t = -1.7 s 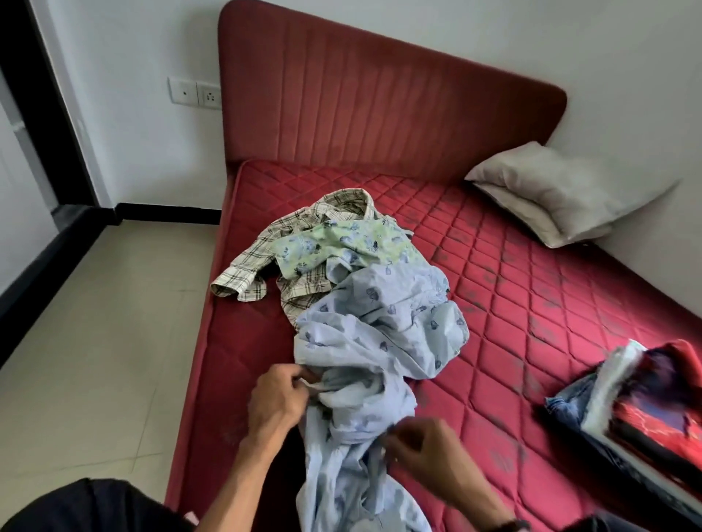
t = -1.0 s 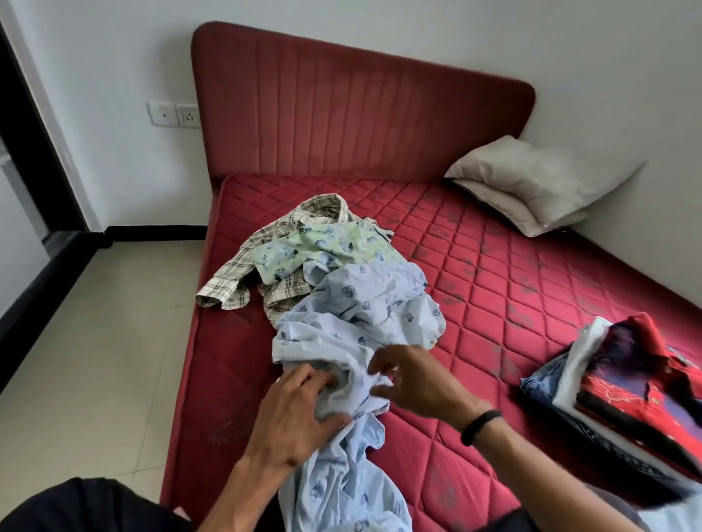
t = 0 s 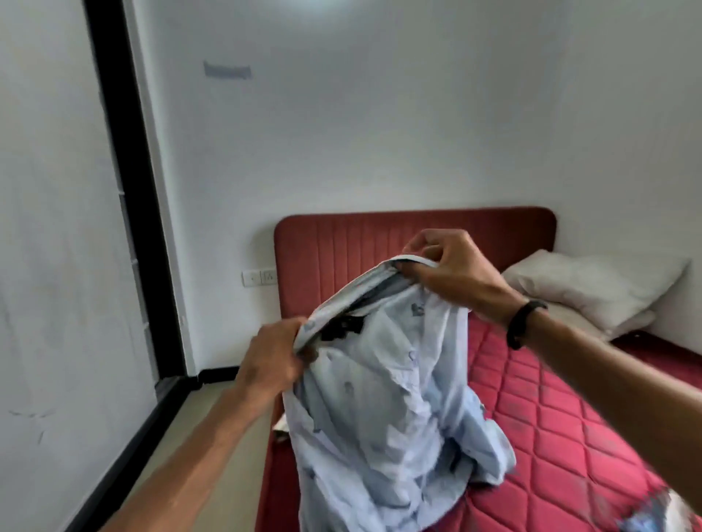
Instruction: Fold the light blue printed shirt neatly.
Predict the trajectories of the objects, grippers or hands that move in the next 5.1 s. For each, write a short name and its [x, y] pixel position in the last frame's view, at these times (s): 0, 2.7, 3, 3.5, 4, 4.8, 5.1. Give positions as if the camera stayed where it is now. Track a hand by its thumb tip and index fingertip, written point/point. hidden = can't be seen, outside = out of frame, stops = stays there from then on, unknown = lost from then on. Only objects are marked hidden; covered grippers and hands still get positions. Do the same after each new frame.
light blue printed shirt: [384, 406] [413, 234] [414, 486] outside outside outside outside
left hand: [318, 348]/[311, 344] [320, 149]/[323, 165] [351, 393]/[338, 400] [409, 517]/[400, 523] outside outside outside
right hand: [397, 263]/[405, 262] [557, 91]/[541, 112] [501, 374]/[499, 377] outside outside outside outside

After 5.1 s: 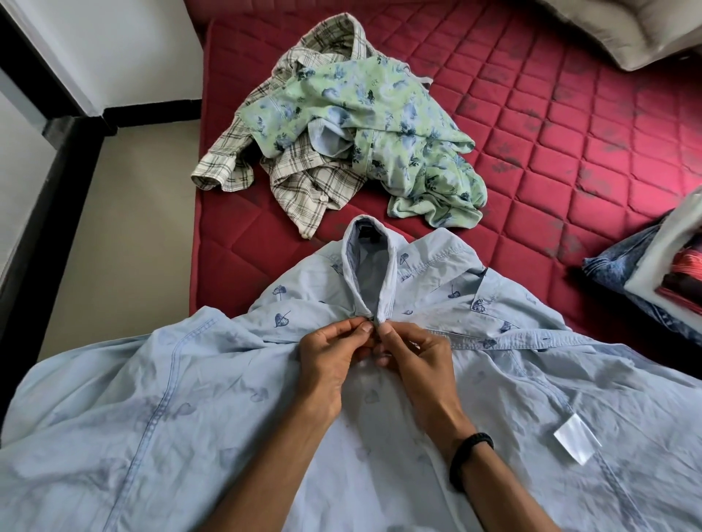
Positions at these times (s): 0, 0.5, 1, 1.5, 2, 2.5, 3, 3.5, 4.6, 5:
light blue printed shirt: [375, 417] [376, 417] [379, 415] [377, 390] [392, 267] hidden hidden hidden [354, 289] [357, 293]
left hand: [371, 329]/[372, 323] [381, 326]/[378, 324] [366, 323]/[375, 334] [336, 294]/[327, 236] outside unknown
right hand: [381, 328]/[373, 333] [377, 334]/[380, 334] [374, 335]/[377, 333] [425, 254]/[426, 214] outside unknown

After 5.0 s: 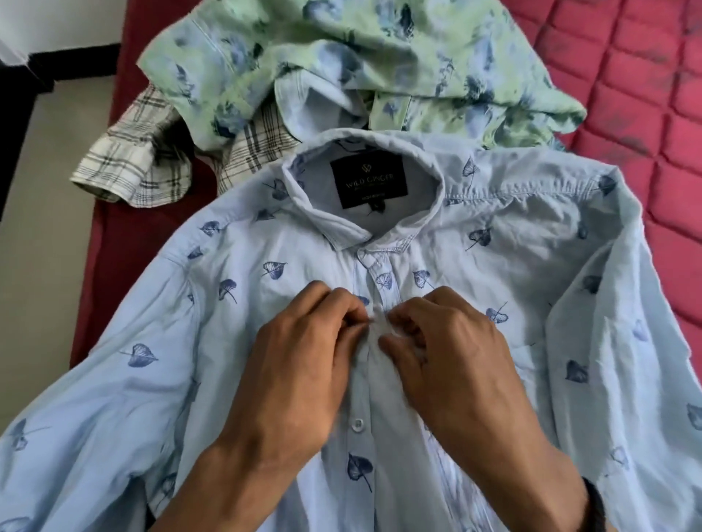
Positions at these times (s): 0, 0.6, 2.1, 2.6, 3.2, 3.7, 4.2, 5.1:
light blue printed shirt: [371, 389] [368, 415] [373, 408] [373, 411] [370, 415] [371, 415] [372, 440] [404, 473]
left hand: [361, 321]/[367, 320] [357, 322]/[361, 312] [373, 323]/[371, 312] [363, 321]/[367, 310] [358, 310]/[354, 305] [357, 310]/[359, 294] [371, 349]/[365, 348] [389, 436]/[388, 439]
right hand: [382, 333]/[388, 319] [402, 332]/[402, 310] [384, 321]/[386, 326] [376, 329]/[383, 331] [376, 320]/[379, 329] [373, 323]/[379, 319] [387, 421]/[393, 351] [440, 426]/[445, 448]

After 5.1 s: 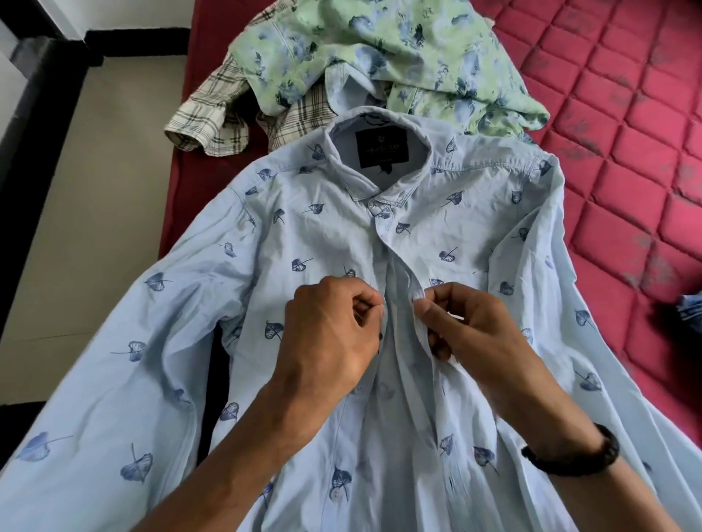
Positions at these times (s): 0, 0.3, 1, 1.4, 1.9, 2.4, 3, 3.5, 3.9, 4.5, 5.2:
light blue printed shirt: [389, 351] [386, 359] [379, 360] [376, 363] [374, 361] [378, 427] [388, 463] [406, 416] [398, 429] [401, 424] [394, 436]
left hand: [382, 304]/[381, 305] [386, 308]/[388, 301] [382, 305]/[389, 298] [386, 301]/[383, 303] [382, 300]/[379, 292] [379, 366]/[386, 363] [381, 377]/[380, 371] [392, 395]/[386, 392] [393, 387]/[388, 388] [387, 392]/[390, 392] [406, 374]/[406, 385]
right hand: [416, 302]/[418, 313] [400, 312]/[399, 316] [388, 315]/[390, 319] [385, 312]/[391, 320] [394, 304]/[389, 305] [395, 406]/[410, 398] [405, 412]/[431, 442] [435, 382]/[439, 402] [409, 404]/[419, 409] [408, 398]/[411, 407] [396, 392]/[404, 403]

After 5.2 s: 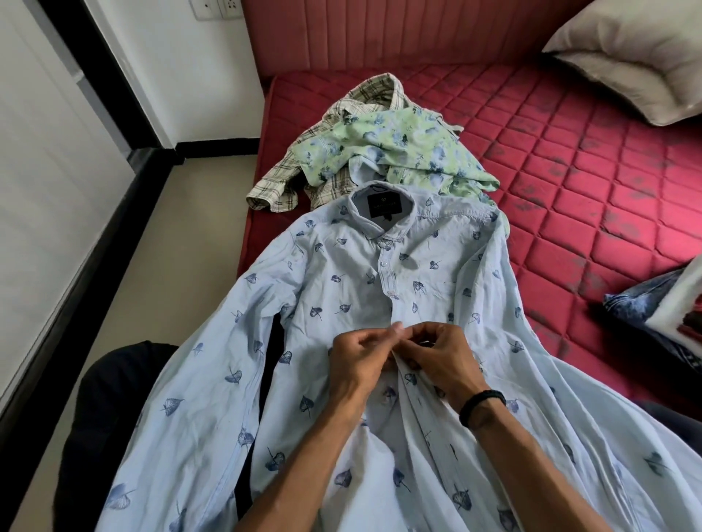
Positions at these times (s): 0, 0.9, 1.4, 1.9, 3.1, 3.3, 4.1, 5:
light blue printed shirt: [393, 367] [385, 348] [389, 349] [405, 348] [395, 356] [395, 356] [388, 352] [397, 345]
left hand: [399, 325]/[400, 335] [389, 305]/[388, 298] [362, 374]/[374, 356] [406, 360]/[403, 357] [407, 373]/[400, 371] [394, 371]/[391, 369] [395, 313]/[394, 308] [391, 382]/[398, 368]
right hand: [393, 338]/[398, 346] [396, 336]/[403, 322] [412, 369]/[416, 379] [414, 370]/[420, 391] [399, 382]/[407, 387] [401, 375]/[402, 381] [396, 346]/[405, 335] [431, 390]/[432, 394]

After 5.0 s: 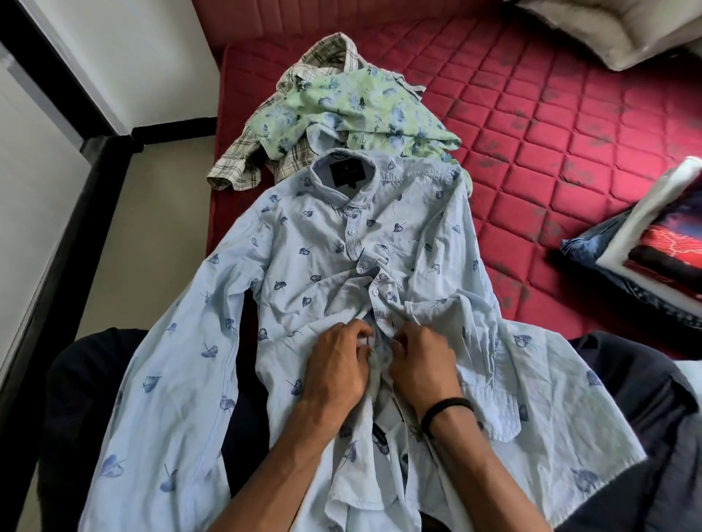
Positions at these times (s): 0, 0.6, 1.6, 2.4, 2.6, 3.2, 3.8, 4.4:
left hand: [364, 343]/[370, 329] [372, 339]/[376, 332] [372, 349]/[370, 345] [374, 345]/[378, 348] [376, 346]/[379, 347] [382, 329]/[384, 346] [375, 331]/[369, 328] [358, 298]/[350, 289]
right hand: [402, 345]/[403, 349] [392, 345]/[397, 350] [394, 350]/[394, 359] [384, 343]/[385, 344] [385, 343]/[385, 345] [379, 346]/[385, 349] [381, 336]/[382, 343] [376, 294]/[380, 306]

